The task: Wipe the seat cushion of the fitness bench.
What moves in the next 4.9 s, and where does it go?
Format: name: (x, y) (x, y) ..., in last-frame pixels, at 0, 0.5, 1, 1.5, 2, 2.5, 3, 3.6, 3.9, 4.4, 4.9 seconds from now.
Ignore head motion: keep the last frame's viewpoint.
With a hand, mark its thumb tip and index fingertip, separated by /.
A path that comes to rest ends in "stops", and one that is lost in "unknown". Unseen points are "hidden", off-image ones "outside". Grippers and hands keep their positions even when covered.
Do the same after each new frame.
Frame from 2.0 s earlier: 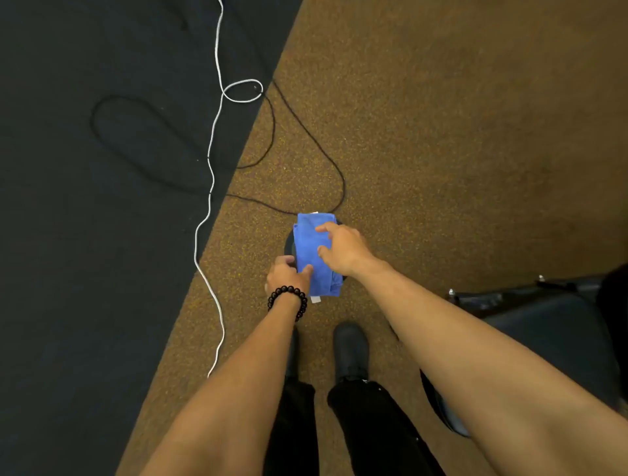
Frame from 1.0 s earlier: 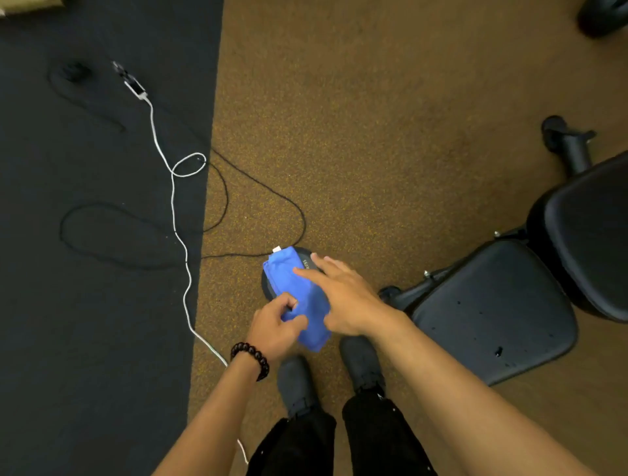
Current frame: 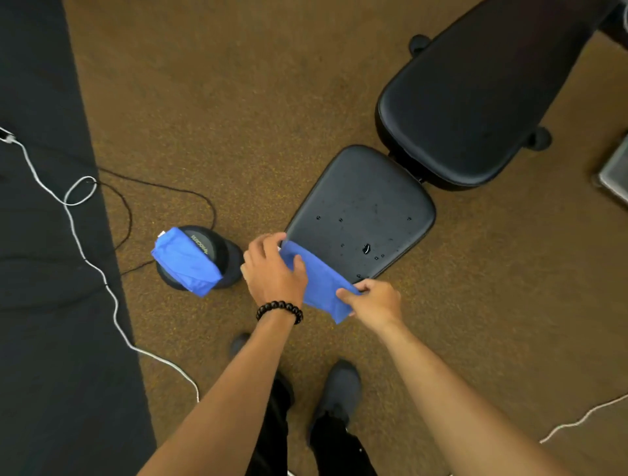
blue towel: (319, 281) (310, 259) (325, 207) (310, 241) (352, 171) (407, 200) (379, 248) (381, 233) (323, 255) (393, 229) (330, 220)
left hand: (300, 263)/(284, 240) (323, 245)/(289, 239) (339, 193)/(321, 172) (315, 231)/(298, 208) (371, 159)/(363, 137) (440, 219)/(445, 201) (389, 286)/(412, 258) (404, 239)/(394, 206) (332, 262)/(330, 231) (408, 233)/(407, 201) (329, 206)/(316, 183)
right hand: (337, 294)/(348, 299) (399, 250)/(407, 263) (409, 240)/(409, 250) (409, 236)/(408, 246) (435, 221)/(426, 228) (463, 225)/(435, 234) (442, 239)/(429, 247) (423, 246)/(418, 243) (418, 246)/(415, 243) (417, 244)/(416, 242) (415, 249)/(417, 243)

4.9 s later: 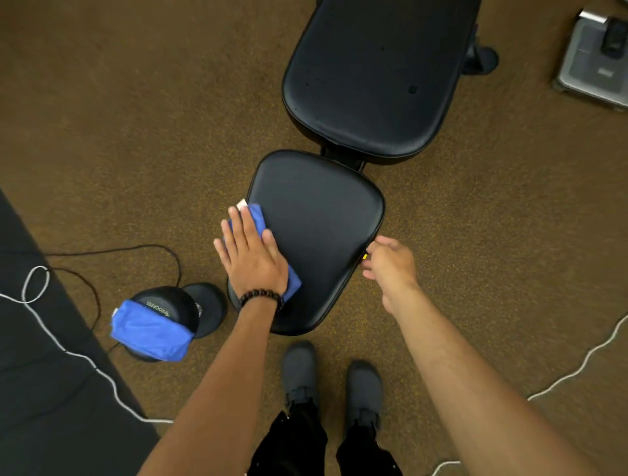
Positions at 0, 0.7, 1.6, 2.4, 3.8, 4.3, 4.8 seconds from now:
blue towel: (267, 250) (347, 254) (227, 335) (300, 292) (281, 223) (271, 374) (407, 264)
left hand: (262, 234)/(241, 212) (374, 278)/(387, 253) (215, 330)/(219, 305) (325, 297)/(315, 272) (305, 201)/(286, 179) (252, 362)/(260, 368) (395, 269)/(378, 233)
right hand: (372, 247)/(374, 237) (396, 239)/(401, 240) (227, 334)/(247, 299) (337, 271)/(349, 256) (374, 236)/(379, 222) (362, 255)/(362, 240) (391, 241)/(398, 234)

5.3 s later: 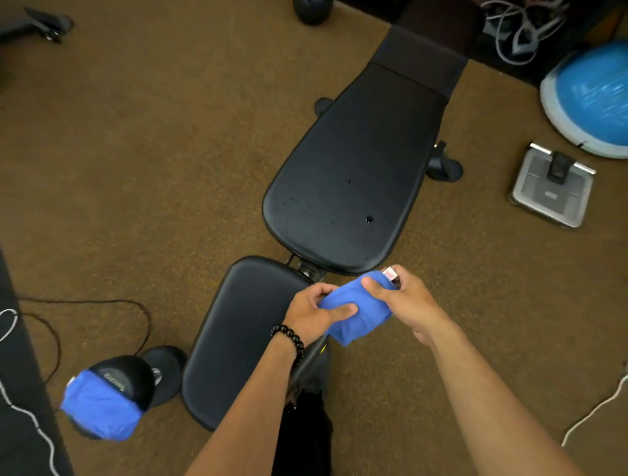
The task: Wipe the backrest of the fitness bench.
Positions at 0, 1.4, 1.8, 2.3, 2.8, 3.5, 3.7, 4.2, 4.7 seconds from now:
blue towel: (357, 307) (281, 198) (349, 203) (293, 207) (386, 182) (397, 206) (414, 169) (427, 103) (333, 126)
left hand: (353, 309)/(341, 299) (280, 188)/(258, 173) (362, 198)/(347, 179) (296, 201)/(279, 186) (398, 180)/(387, 161) (412, 209)/(406, 183) (427, 174)/(425, 146) (435, 99)/(429, 85) (334, 113)/(315, 107)
right hand: (362, 283)/(376, 286) (377, 193)/(377, 186) (398, 191)/(399, 182) (416, 191)/(417, 182) (431, 195)/(433, 189) (435, 186)/(437, 182) (436, 170)/(438, 168) (455, 117)/(455, 124) (433, 117)/(437, 114)

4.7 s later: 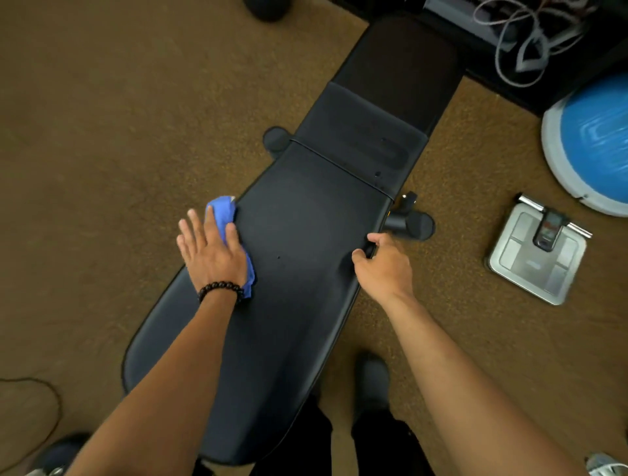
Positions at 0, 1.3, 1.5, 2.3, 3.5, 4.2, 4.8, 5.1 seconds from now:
blue towel: (230, 241) (206, 309) (171, 376) (188, 336) (267, 337) (372, 175) (345, 125) (373, 134)
left hand: (229, 229)/(207, 213) (204, 301)/(178, 284) (170, 372)/(135, 375) (184, 337)/(155, 325) (279, 323)/(247, 328) (393, 175)/(375, 152) (355, 116)/(330, 102) (385, 135)/(382, 106)
right hand: (359, 247)/(371, 232) (334, 268)/(335, 247) (319, 279)/(317, 258) (306, 264)/(306, 247) (382, 200)/(382, 185) (398, 119)/(400, 110) (411, 117)/(414, 107) (414, 111)/(418, 101)

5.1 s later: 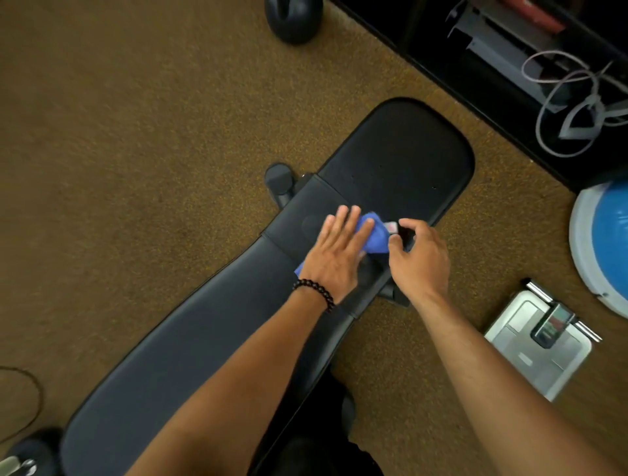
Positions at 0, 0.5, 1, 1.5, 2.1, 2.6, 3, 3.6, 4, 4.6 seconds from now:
blue towel: (348, 245) (352, 229) (418, 205) (379, 128) (438, 141) (414, 191) (345, 153) (415, 199) (429, 144) (338, 226)
left hand: (360, 250)/(364, 217) (367, 235)/(357, 204) (447, 222)/(454, 188) (401, 119)/(381, 98) (456, 140)/(447, 112) (429, 188)/(402, 167) (355, 129)/(325, 130) (420, 211)/(420, 179) (449, 146)/(428, 120) (342, 233)/(338, 203)
right hand: (394, 235)/(403, 221) (422, 223)/(432, 211) (465, 198)/(466, 193) (479, 160)/(481, 153) (486, 146)/(483, 143) (468, 161)/(473, 147) (473, 159)/(476, 146) (490, 154)/(496, 142) (487, 164)/(489, 153) (403, 216)/(398, 195)

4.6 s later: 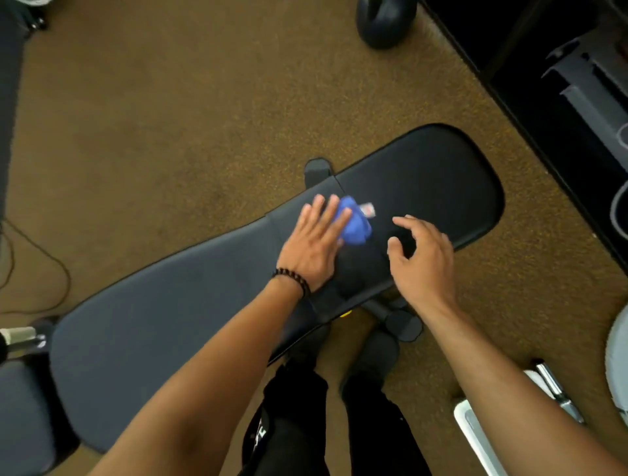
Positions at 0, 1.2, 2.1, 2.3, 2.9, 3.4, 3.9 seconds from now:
blue towel: (335, 231) (97, 383) (219, 379) (119, 397) (259, 345) (111, 419) outside
left hand: (336, 239)/(342, 209) (98, 386)/(75, 377) (220, 383)/(224, 355) (116, 396)/(93, 379) (288, 340)/(285, 308) (119, 423)/(98, 407) outside
right hand: (395, 241)/(398, 219) (187, 309)/(184, 292) (239, 289)/(235, 275) (232, 287)/(228, 274) (217, 302)/(211, 290) (140, 372)/(138, 358) (48, 458)/(47, 442)

